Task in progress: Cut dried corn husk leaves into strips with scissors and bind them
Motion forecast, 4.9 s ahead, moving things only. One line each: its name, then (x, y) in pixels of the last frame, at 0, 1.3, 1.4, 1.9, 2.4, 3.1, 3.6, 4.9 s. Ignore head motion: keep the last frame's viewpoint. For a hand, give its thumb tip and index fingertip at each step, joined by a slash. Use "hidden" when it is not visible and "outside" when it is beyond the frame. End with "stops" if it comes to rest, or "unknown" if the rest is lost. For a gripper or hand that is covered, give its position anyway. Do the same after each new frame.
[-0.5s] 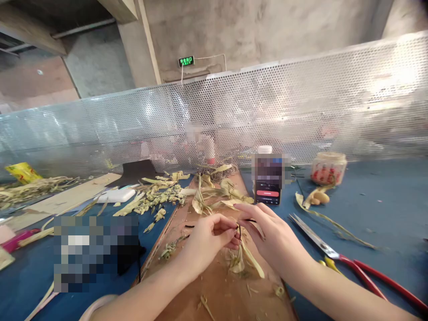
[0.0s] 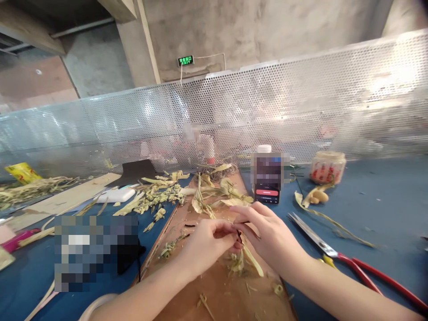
thin black tie: (239, 235) (232, 217) (232, 217) (231, 217) (232, 215) (236, 221) (236, 222) (236, 225)
left hand: (242, 236)/(245, 238) (233, 220)/(236, 224) (233, 219)/(235, 224) (235, 220)/(234, 225) (233, 217)/(232, 222) (232, 224)/(238, 222) (230, 225)/(237, 223) (234, 225)/(233, 228)
right hand: (241, 221)/(230, 211) (240, 223)/(233, 230) (240, 223)/(235, 229) (241, 225)/(236, 233) (245, 226)/(237, 231) (240, 220)/(239, 225) stops

